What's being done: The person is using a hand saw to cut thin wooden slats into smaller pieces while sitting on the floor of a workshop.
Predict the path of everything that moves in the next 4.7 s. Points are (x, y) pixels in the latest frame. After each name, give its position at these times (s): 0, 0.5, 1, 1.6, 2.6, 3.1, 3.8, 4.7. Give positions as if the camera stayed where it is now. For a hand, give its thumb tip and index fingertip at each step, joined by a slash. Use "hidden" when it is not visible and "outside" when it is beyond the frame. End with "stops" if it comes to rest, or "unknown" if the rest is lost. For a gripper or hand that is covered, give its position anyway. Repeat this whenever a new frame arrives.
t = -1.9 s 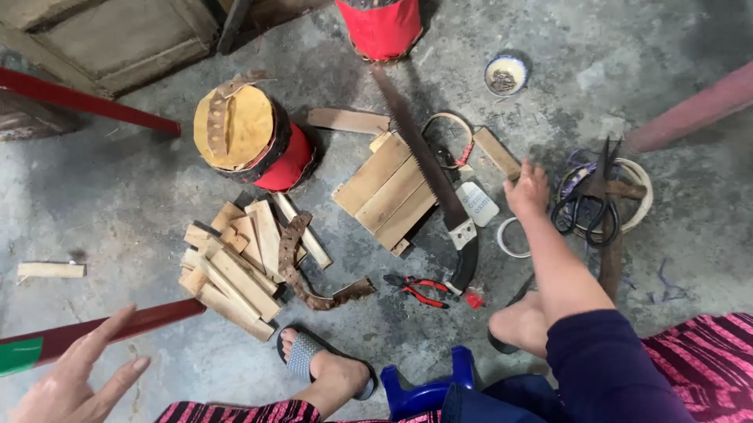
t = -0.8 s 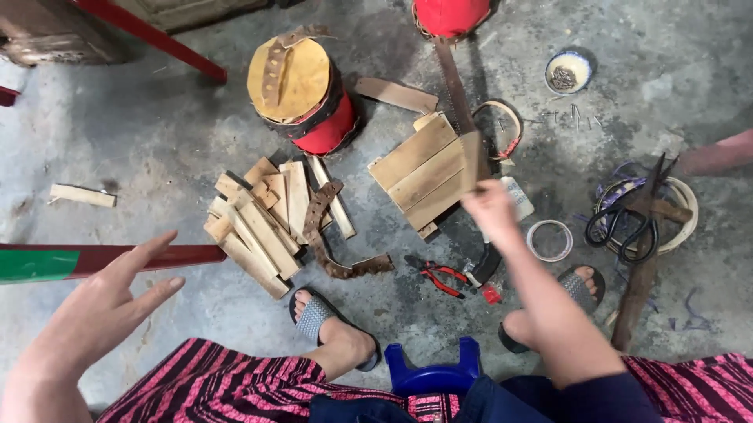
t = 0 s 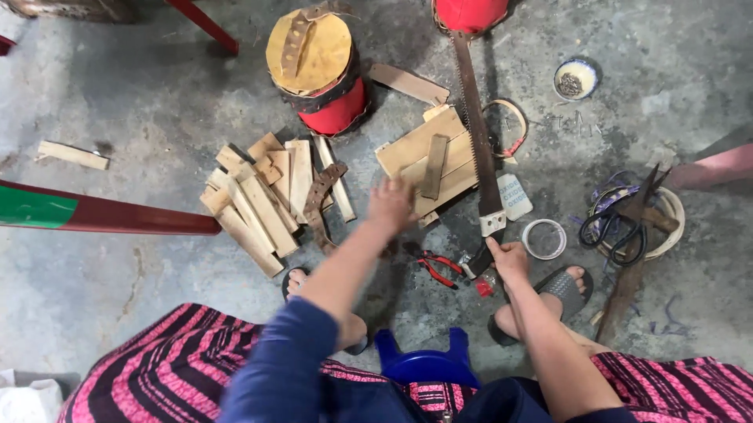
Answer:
hand saw with black handle: (481, 153) (484, 149) (478, 153) (479, 149) (437, 119) (426, 131) (423, 133) (407, 123)
thin brown wooden slat: (435, 166) (435, 166) (431, 164) (417, 172) (408, 156) stops
small wooden plank platform: (428, 165) (432, 157) (427, 159) (416, 169) (417, 185) stops
left hand: (419, 218)/(409, 182) (440, 217)/(419, 169) (428, 212)/(421, 167) (424, 203)/(405, 169) (395, 172)/(400, 153) stops
right hand: (489, 241)/(499, 251) (472, 245)/(498, 251) (479, 250)/(503, 252) (496, 225)/(500, 227) (460, 220)/(472, 224) (450, 225)/(460, 224) (450, 230)/(458, 228) (445, 208)/(454, 215)

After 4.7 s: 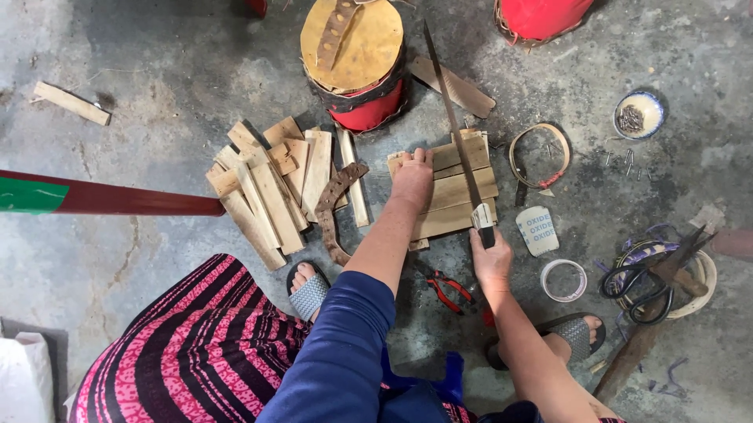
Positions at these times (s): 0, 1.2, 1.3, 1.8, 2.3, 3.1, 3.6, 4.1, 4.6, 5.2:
right hand: (471, 228)/(479, 236) (467, 232)/(477, 241) (469, 234)/(478, 241) (468, 237)/(478, 245) (469, 226)/(479, 236) (471, 247)/(481, 247) (469, 239)/(478, 246) (468, 231)/(477, 237) stops

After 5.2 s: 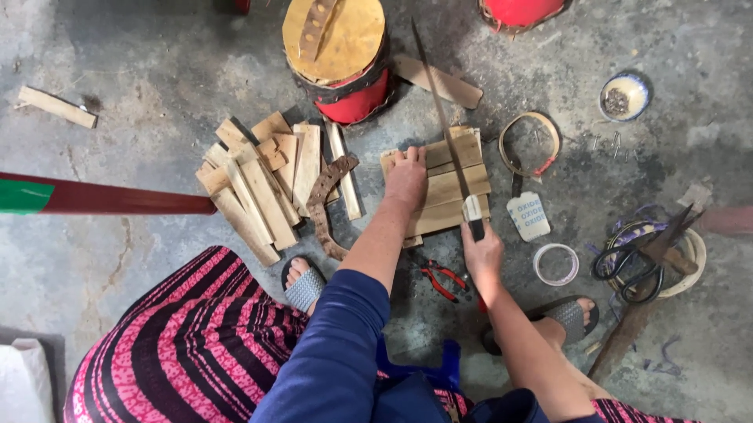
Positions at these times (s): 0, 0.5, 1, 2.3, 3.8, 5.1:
hand saw with black handle: (452, 148) (456, 151) (461, 149) (443, 152) (443, 156) (437, 130)
left hand: (418, 173)/(421, 149) (420, 173)/(422, 149) (419, 174)/(422, 149) (404, 175)/(419, 140) (409, 134)/(403, 138) (409, 134)/(404, 145)

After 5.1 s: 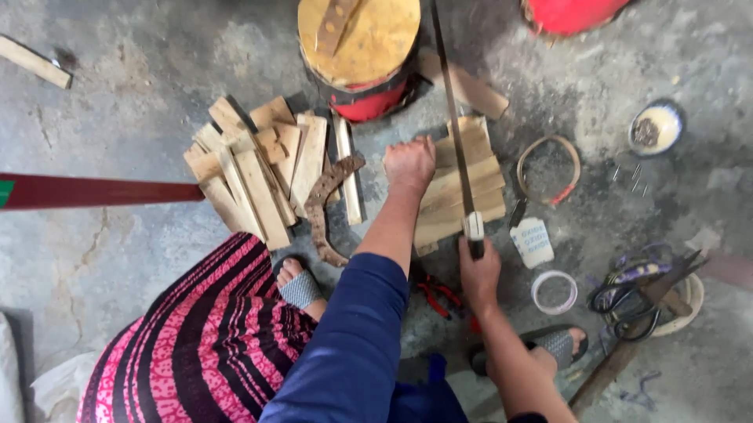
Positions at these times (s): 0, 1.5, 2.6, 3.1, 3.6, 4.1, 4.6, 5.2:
hand saw with black handle: (458, 141) (461, 146) (459, 147) (471, 152) (459, 161) (458, 156) (466, 150) (462, 160)
right hand: (461, 237)/(469, 244) (462, 245)/(471, 256) (462, 239)/(469, 253) (466, 255)/(475, 269) (466, 257)/(473, 255) (464, 253)/(468, 264) (465, 250)/(473, 257) (463, 257)/(471, 263)

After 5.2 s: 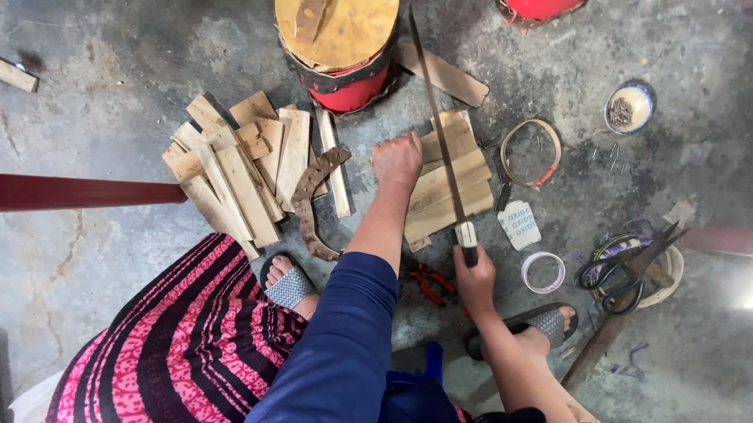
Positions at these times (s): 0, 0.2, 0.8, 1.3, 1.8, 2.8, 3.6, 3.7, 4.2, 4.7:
hand saw with black handle: (445, 150) (444, 140) (500, 140) (511, 153) (512, 155) (508, 159) (495, 150) (483, 149) (457, 154) (444, 151)
thin brown wooden slat: (428, 147) (430, 148) (428, 155) (417, 158) (412, 158) (425, 154) (415, 151) (417, 149) (424, 148) (424, 150)
left hand: (414, 134)/(408, 146) (416, 136)/(409, 147) (421, 137)/(408, 134) (411, 177)/(396, 142) (367, 147)/(362, 135) (400, 178)/(395, 137) (398, 179)/(388, 156) (392, 173)/(393, 145) (412, 131)/(404, 118) (411, 133)/(402, 112)
right hand: (451, 246)/(460, 251) (452, 236)/(457, 249) (486, 242)/(484, 258) (499, 253)/(497, 270) (497, 251)/(498, 266) (498, 253)/(496, 268) (485, 249)/(484, 266) (478, 249)/(479, 265) (461, 251)/(468, 262) (455, 248)/(460, 253)

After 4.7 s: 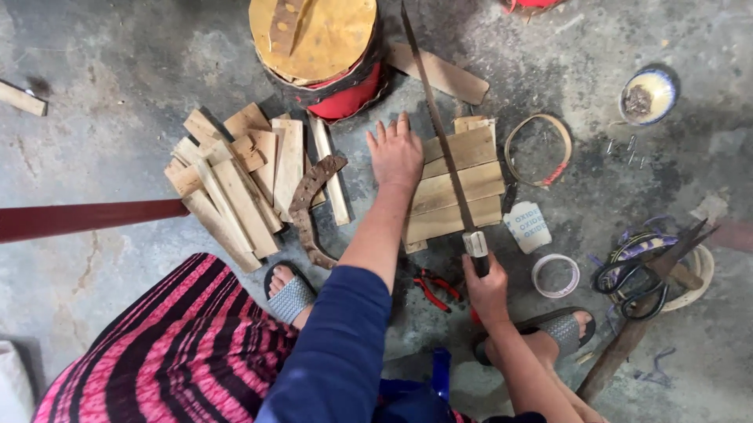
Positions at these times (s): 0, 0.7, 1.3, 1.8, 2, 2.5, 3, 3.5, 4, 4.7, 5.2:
hand saw with black handle: (447, 153) (449, 161) (443, 155) (439, 149) (439, 142) (447, 158) (441, 148) (444, 139) (517, 186) (551, 168) (583, 109)
thin brown wooden slat: (429, 150) (433, 149) (430, 148) (428, 150) (430, 151) (432, 150) (432, 152) (433, 147) (435, 158) (405, 141) hidden
left hand: (413, 135)/(403, 113) (413, 140)/(399, 113) (413, 138)/(405, 136) (414, 140)/(405, 137) (414, 139)/(406, 137) (415, 138)/(407, 135) (416, 140)/(409, 138) (418, 137)/(410, 134) (432, 173)/(426, 149) (396, 166)/(396, 137) (274, 177)/(264, 171)
right hand: (463, 254)/(470, 258) (468, 258)/(473, 253) (457, 245)/(470, 235) (456, 244)/(469, 234) (453, 239)/(467, 230) (458, 255)/(470, 247) (453, 243)/(469, 236) (452, 243)/(462, 247) (500, 262)/(509, 266) (522, 236)/(541, 222) (531, 223)/(531, 221)

